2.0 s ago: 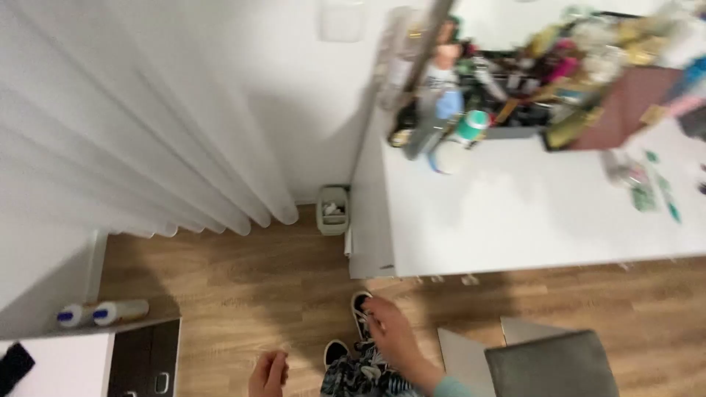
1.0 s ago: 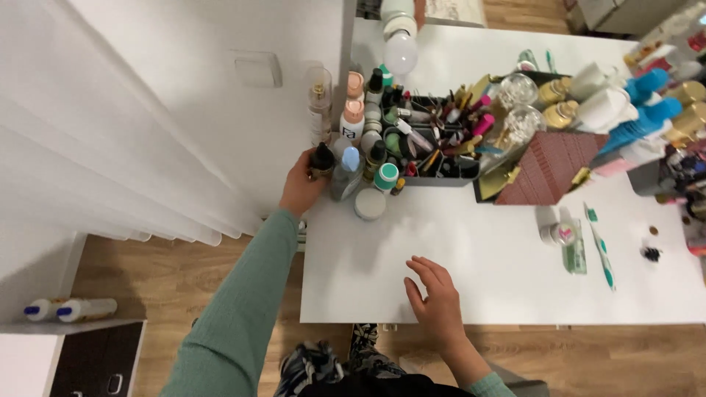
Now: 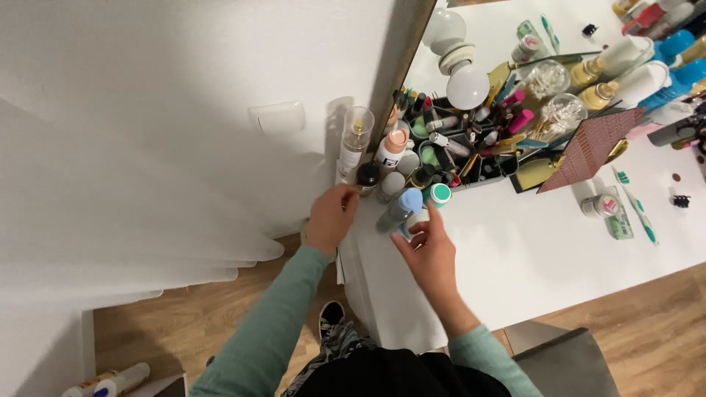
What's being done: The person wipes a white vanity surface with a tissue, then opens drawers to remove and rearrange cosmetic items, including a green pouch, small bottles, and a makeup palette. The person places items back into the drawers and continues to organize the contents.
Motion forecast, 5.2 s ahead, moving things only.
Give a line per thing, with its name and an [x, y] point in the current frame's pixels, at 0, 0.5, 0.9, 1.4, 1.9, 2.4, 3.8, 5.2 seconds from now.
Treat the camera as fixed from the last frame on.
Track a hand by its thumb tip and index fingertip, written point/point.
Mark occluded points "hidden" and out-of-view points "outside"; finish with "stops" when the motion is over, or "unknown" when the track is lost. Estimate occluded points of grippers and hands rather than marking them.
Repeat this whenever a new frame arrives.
dark dropper bottle: [367, 176] [367, 176] [370, 172] [387, 201] [395, 209] [391, 212] [375, 206] [373, 204]
clear bottle with blue pump: [400, 210] [375, 230] [348, 217] [355, 188] [374, 177] stops
round white cream jar: [417, 224] [417, 224] [419, 223] [421, 222] [423, 221] hidden [423, 225] [388, 233]
left hand: [356, 194]/[355, 191] [374, 245]/[372, 209] [359, 229]/[345, 199] [363, 199]/[355, 168] [377, 194]/[361, 168] [395, 227]/[385, 199] [376, 222]/[362, 205] [380, 251]/[367, 222]
right hand: [395, 238]/[430, 203] [381, 251]/[388, 210] [368, 172]/[375, 170] [395, 197]/[396, 197] [403, 237]/[413, 231] [410, 227]/[409, 215] [437, 209]/[457, 204] [437, 208]/[448, 197]

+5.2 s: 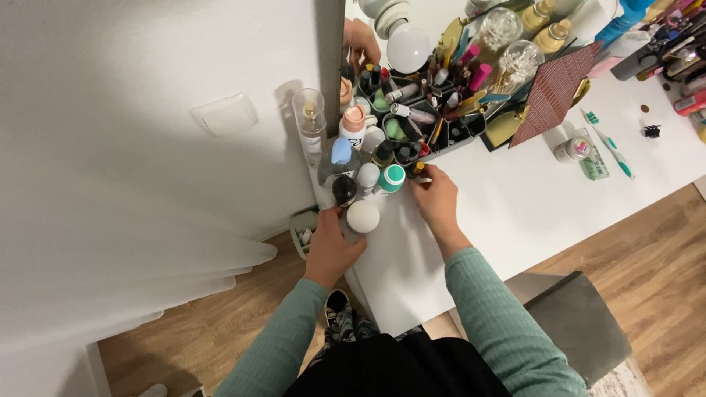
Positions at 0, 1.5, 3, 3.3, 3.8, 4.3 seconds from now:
tiny bottle with yellow cap: [418, 170] [395, 177] stops
left hand: [358, 236]/[341, 208] [488, 277]/[488, 271] [605, 213]/[597, 218] [672, 183]/[666, 192] outside [700, 121]/[690, 123]
right hand: [410, 182]/[420, 169] [541, 329]/[540, 318] outside outside outside outside

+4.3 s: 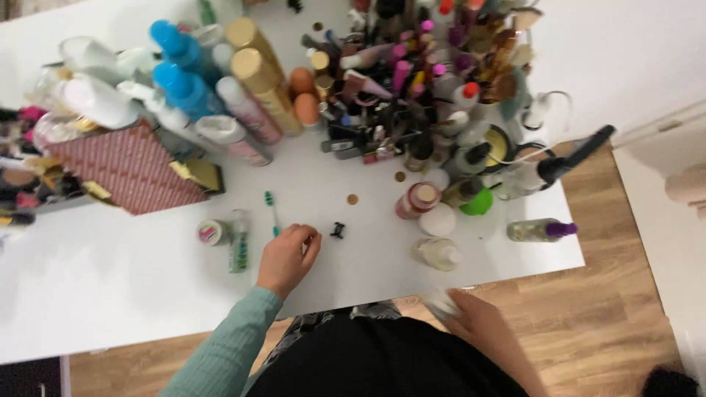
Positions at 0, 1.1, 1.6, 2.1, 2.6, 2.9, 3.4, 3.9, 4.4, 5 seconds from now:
white tissue: [441, 305] hidden [261, 161] [223, 177] [240, 196] [261, 178] [295, 145] [257, 159] [249, 122] [277, 181]
pink container with white oval cap: [234, 139] [240, 135] [153, 198] [113, 228] stops
pink spray can with white cap: [248, 109] [248, 109] [248, 109] [248, 109] [248, 109] [248, 109] [253, 120] [205, 200] [187, 205] [203, 155]
left hand: [318, 239]/[316, 237] [238, 150]/[210, 135] [158, 206]/[126, 194] [119, 236]/[87, 225] [182, 210]/[179, 197] [182, 158]/[180, 146] [235, 128]/[206, 104] [195, 202]/[173, 186] [178, 204]/[157, 188] [199, 159]/[183, 138]
right hand: [444, 322]/[444, 293] [282, 200]/[263, 189] [279, 174]/[263, 158] [240, 171]/[222, 168] [250, 197]/[240, 192] [276, 177]/[264, 171] [308, 160]/[298, 142] [268, 166]/[261, 153] [248, 147]/[240, 133] [289, 190]/[284, 181]

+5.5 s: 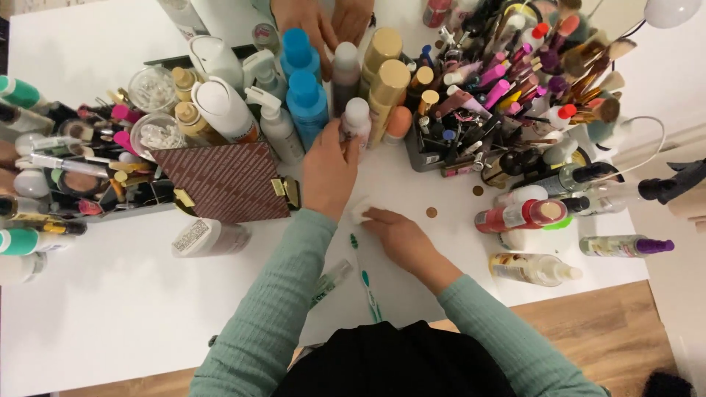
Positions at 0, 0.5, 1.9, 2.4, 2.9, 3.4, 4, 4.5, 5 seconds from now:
white tissue: [360, 211] [369, 170] [367, 173] [369, 237] [392, 249] stops
pink container with white oval cap: [211, 238] [211, 238] [211, 238] [211, 238] [211, 238] [211, 238] [211, 238] [211, 242] [387, 160]
small clear green spray bottle: [331, 282] [331, 282] [325, 197] [315, 159] [321, 162] stops
small jar with pink-labeled lid: [295, 247] [295, 247] [295, 247] [295, 247] [295, 247] [302, 239] [344, 170] stops
small black hair clip: [422, 247] [422, 247] [422, 247] [422, 247] [425, 237] [357, 244] hidden hidden hidden
left hand: [354, 139]/[336, 122] [349, 161]/[349, 147] [333, 209]/[317, 188] [325, 169]/[303, 155] [339, 269]/[340, 256] [314, 252]/[293, 224] [270, 272]/[263, 267] [233, 243]/[204, 243] [394, 178]/[378, 155]
right hand: [382, 229]/[365, 222] [382, 196]/[364, 182] [383, 199]/[361, 189] [382, 264]/[374, 261] [420, 239]/[425, 228] [340, 249]/[340, 237] [326, 180]/[348, 163] [350, 248]/[364, 228] [415, 225]/[408, 210]

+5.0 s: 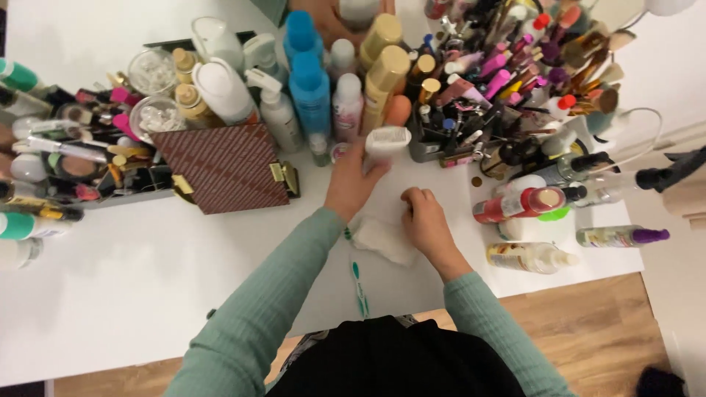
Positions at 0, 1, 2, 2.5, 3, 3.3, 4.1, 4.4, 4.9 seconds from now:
copper coin: [429, 203] [429, 203] [450, 220] [445, 219] stops
pink lip gloss tube with dark cap: [457, 160] [457, 160] [465, 164] [428, 174] [396, 156] [397, 148] stops
red spray bottle: [517, 205] [517, 205] [517, 205] [517, 205] [517, 205] [517, 205] [527, 205] [412, 236] [184, 269]
cream spray bottle with white cap: [531, 257] [531, 257] [531, 257] [531, 257] [531, 257] [531, 257] [538, 261] [474, 237] [255, 236]
left hand: [392, 163]/[376, 141] [383, 205]/[384, 205] [454, 177]/[454, 175] [421, 184]/[425, 171] [390, 183]/[388, 166] [387, 215]/[385, 198] [548, 226]/[538, 194] [439, 247]/[422, 222] [208, 275]/[165, 269]
right hand: [412, 213]/[406, 198] [432, 204]/[435, 202] [455, 235]/[456, 227] [440, 207]/[451, 197] [400, 162]/[405, 159] [426, 225]/[429, 222] [527, 271]/[549, 265] [474, 265]/[494, 231] [242, 278]/[248, 243]

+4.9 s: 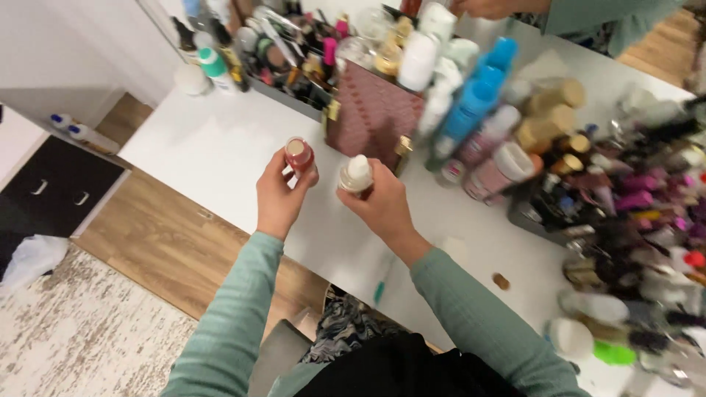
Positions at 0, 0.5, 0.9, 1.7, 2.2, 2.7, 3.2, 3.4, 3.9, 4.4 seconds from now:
red spray bottle: [300, 159] [264, 93] [279, 86] [271, 75] stops
cream spray bottle with white cap: [356, 175] [299, 113] [305, 105] [294, 106] stops
small bottle with frosted white cap: [592, 305] [592, 305] [592, 305] [592, 305] [592, 305] [604, 285] [562, 291] [532, 263] [512, 213] [513, 212]
clear gray bottle with black spray top: [663, 313] [663, 313] [663, 313] [663, 313] [663, 313] [659, 313] [622, 306] [620, 300] [567, 243] [546, 224]
slim yellowish bottle with black cap: [643, 336] [643, 336] [643, 336] [643, 336] [643, 336] [652, 342] [636, 338] [639, 328] [572, 294] [553, 267]
white round-lidded jar: [569, 337] [569, 337] [569, 337] [569, 337] [569, 337] [569, 337] [569, 337] [569, 337] [569, 337] [565, 321]
left hand: [317, 172]/[296, 146] [271, 106]/[259, 81] [277, 106]/[269, 84] [491, 290]/[499, 282] [643, 346]/[663, 319] [616, 313]/[619, 281] [585, 312]/[590, 282] [555, 282]/[558, 253] [529, 227]/[524, 200] [535, 279]/[533, 252]
right hand: [341, 188]/[361, 168] [274, 112]/[293, 98] [280, 111]/[301, 68] [529, 322]/[528, 315] outside [672, 342]/outside [638, 326]/[669, 316] [637, 316]/[676, 305] [585, 259]/[616, 243] [563, 233]/[613, 216]

